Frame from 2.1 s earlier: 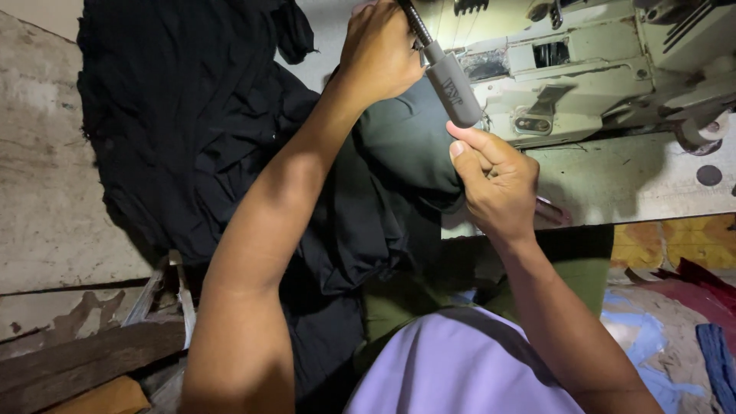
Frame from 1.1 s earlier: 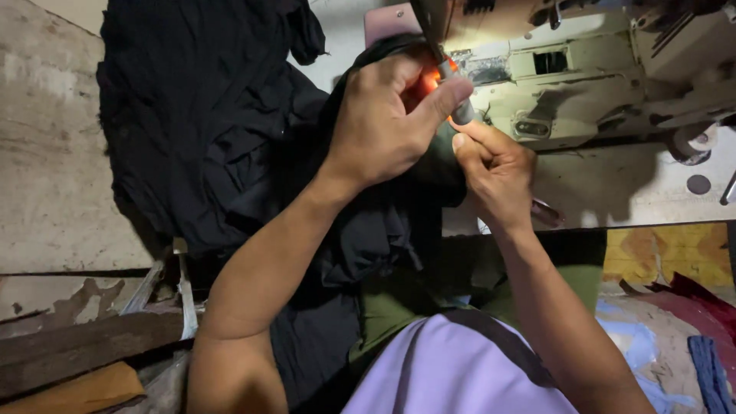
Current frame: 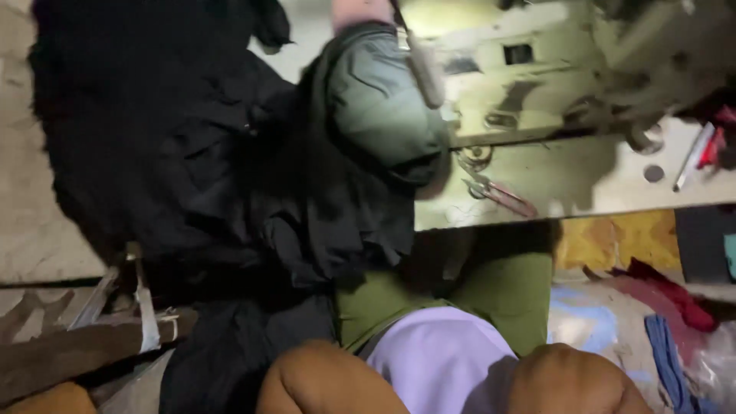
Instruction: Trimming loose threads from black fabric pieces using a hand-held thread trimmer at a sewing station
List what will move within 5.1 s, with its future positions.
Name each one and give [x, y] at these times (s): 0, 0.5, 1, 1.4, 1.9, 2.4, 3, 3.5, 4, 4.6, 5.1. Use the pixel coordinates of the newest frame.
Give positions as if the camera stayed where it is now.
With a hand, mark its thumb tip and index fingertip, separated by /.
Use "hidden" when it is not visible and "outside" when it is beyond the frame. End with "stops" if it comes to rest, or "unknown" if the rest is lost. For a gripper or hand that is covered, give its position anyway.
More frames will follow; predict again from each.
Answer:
black fabric garment: [359, 155] [359, 155] [359, 155] [364, 166] [364, 180] [376, 174] [375, 176] [372, 175] [368, 163] [365, 170] [363, 145]

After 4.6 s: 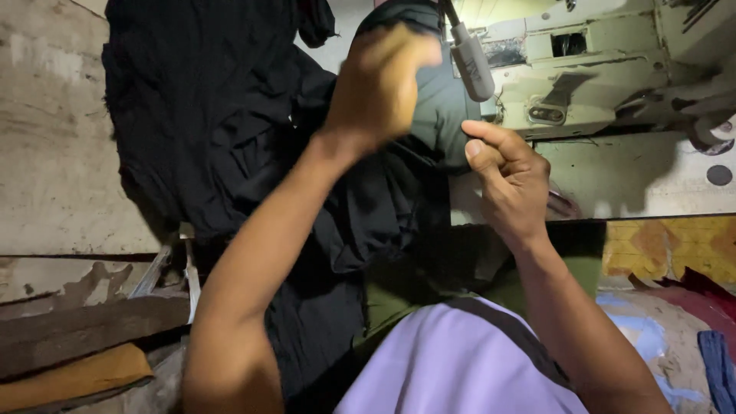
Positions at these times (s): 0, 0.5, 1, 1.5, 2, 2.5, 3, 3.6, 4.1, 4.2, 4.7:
black fabric garment: [400, 155] [399, 130] [422, 163] [423, 150] [411, 116] [398, 122] [396, 102] [424, 152] [429, 146] [427, 144] [408, 144]
left hand: [397, 74]/[432, 62] [420, 214]/[409, 208] [425, 150]/[458, 133] [425, 129]/[430, 128] [404, 84]/[404, 97] [387, 115]/[398, 84] [400, 200]/[398, 185] [422, 140]/[421, 139] [418, 122]/[424, 132] [413, 118]/[424, 127] [385, 164]/[426, 126]
right hand: [472, 145]/[468, 128] [464, 172]/[445, 150] [487, 226]/[478, 220] [478, 211]/[477, 205] [473, 158]/[468, 152] [467, 137]/[470, 136] [460, 168]/[440, 162] [479, 211]/[469, 205] [472, 205]/[466, 200] [473, 200]/[465, 192] [471, 188]/[464, 179]

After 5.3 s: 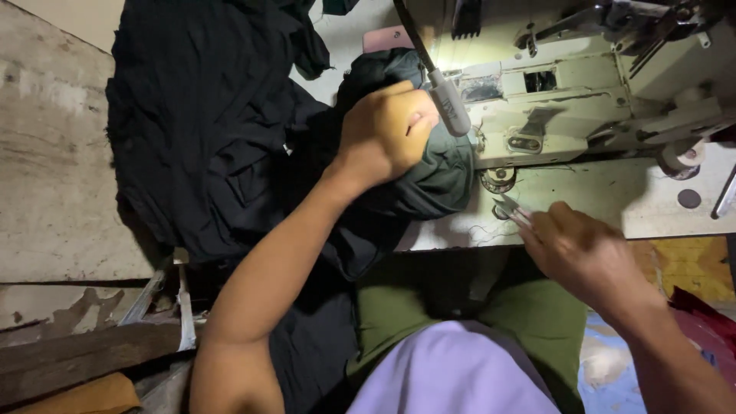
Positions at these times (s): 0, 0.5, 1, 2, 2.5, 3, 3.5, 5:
black fabric garment: [397, 184] [394, 183] [399, 184] [397, 182] [362, 156] [405, 108] [398, 130] [387, 164]
pink-handled thread snips: [521, 215] [516, 214] [555, 216] [479, 127] [529, 158] [505, 174] [478, 212] [467, 197]
left hand: [423, 118]/[416, 130] [424, 123]/[422, 135] [424, 123]/[426, 132] [424, 128]/[422, 138] [461, 142]/[450, 148] [444, 155]/[442, 161] [447, 221]/[450, 174] [393, 132]/[403, 140]
right hand: [527, 227]/[538, 233] [528, 243]/[516, 224] [589, 229]/[562, 228] [471, 136]/[484, 129] [536, 168]/[537, 165] [489, 187]/[496, 173] [477, 210]/[455, 186] [448, 197]/[444, 190]

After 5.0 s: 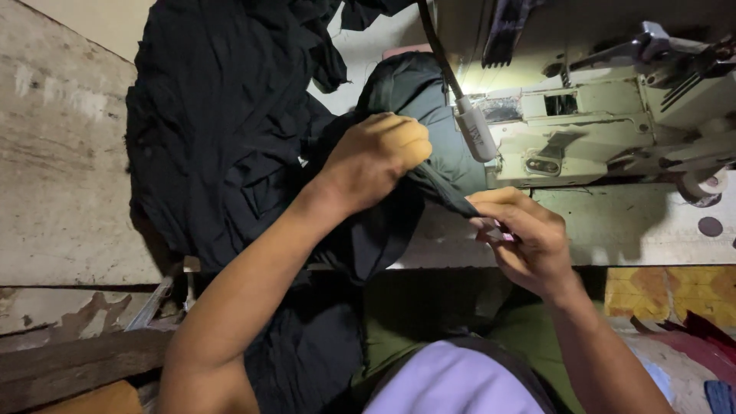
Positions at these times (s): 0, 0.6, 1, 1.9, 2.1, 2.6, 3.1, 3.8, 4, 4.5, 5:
black fabric garment: [405, 184] [398, 169] [404, 169] [410, 192] [413, 194] [413, 198] [421, 190] [444, 215] [446, 211] [416, 191] [403, 195]
pink-handled thread snips: [497, 231] [489, 221] [513, 224] [517, 199] [517, 198] [505, 216] [527, 197] [539, 166] [541, 169] [524, 193] [517, 180]
left hand: [411, 151]/[421, 159] [396, 81]/[387, 48] [367, 86]/[376, 97] [452, 263]/[463, 256] [447, 255]/[464, 250] [440, 273]/[457, 270] [454, 234]/[455, 219] [445, 143]/[449, 158] [443, 168]/[452, 178] [454, 216]/[461, 228] [463, 227]/[467, 231]
right hand: [468, 221]/[463, 213] [470, 210]/[458, 198] [499, 215]/[483, 202] [483, 196]/[493, 229] [483, 198]/[495, 223] [472, 226]/[465, 207] [487, 197]/[485, 205] [500, 151]/[522, 193] [501, 155]/[506, 186] [506, 200]/[499, 179] [507, 197]/[564, 198]

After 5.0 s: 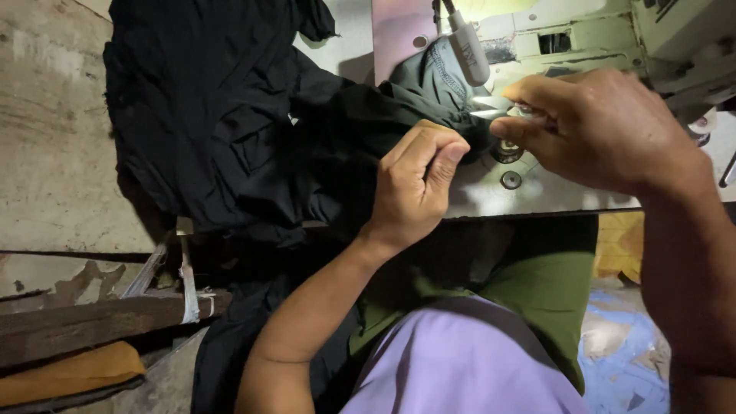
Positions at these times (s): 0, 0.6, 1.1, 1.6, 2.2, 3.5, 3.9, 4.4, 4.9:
black fabric garment: [397, 117] [391, 117] [390, 116] [395, 123] [397, 104] [419, 141] [423, 140] stops
pink-handled thread snips: [511, 109] [512, 106] [493, 107] [503, 105] [504, 123] [518, 86] [518, 100] [505, 107] [501, 116]
left hand: [458, 144]/[461, 153] [456, 150]/[465, 156] [462, 160]/[469, 161] [482, 172]/[493, 182] [446, 135]/[453, 123] [450, 64]/[447, 81] [449, 57]/[441, 79] [457, 67]/[424, 93] [457, 72]/[446, 95]
right hand: [501, 128]/[557, 124] [505, 124]/[537, 107] [488, 128]/[507, 103] [498, 119]/[513, 117] [470, 127]/[502, 145] [485, 73]/[483, 81] [496, 93]/[497, 101] [481, 102]/[494, 118] [480, 127]/[487, 119]

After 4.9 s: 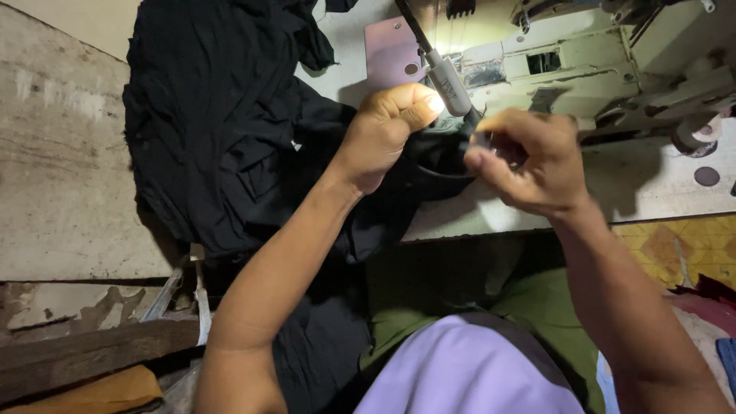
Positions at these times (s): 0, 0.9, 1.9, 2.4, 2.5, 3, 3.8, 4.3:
black fabric garment: [414, 167] [404, 176] [392, 170] [392, 167] [391, 166] [393, 167] [395, 165] [400, 163]
pink-handled thread snips: [488, 143] [468, 175] hidden hidden hidden hidden [485, 184] [482, 183]
left hand: [440, 105]/[431, 127] [424, 112]/[410, 68] [422, 80]/[411, 79] [419, 78]/[413, 81] [419, 81]/[413, 79] [421, 81]/[412, 77] [422, 86]/[420, 73] [422, 83]/[416, 71]
right hand: [468, 155]/[474, 146] [470, 177]/[454, 162] unknown

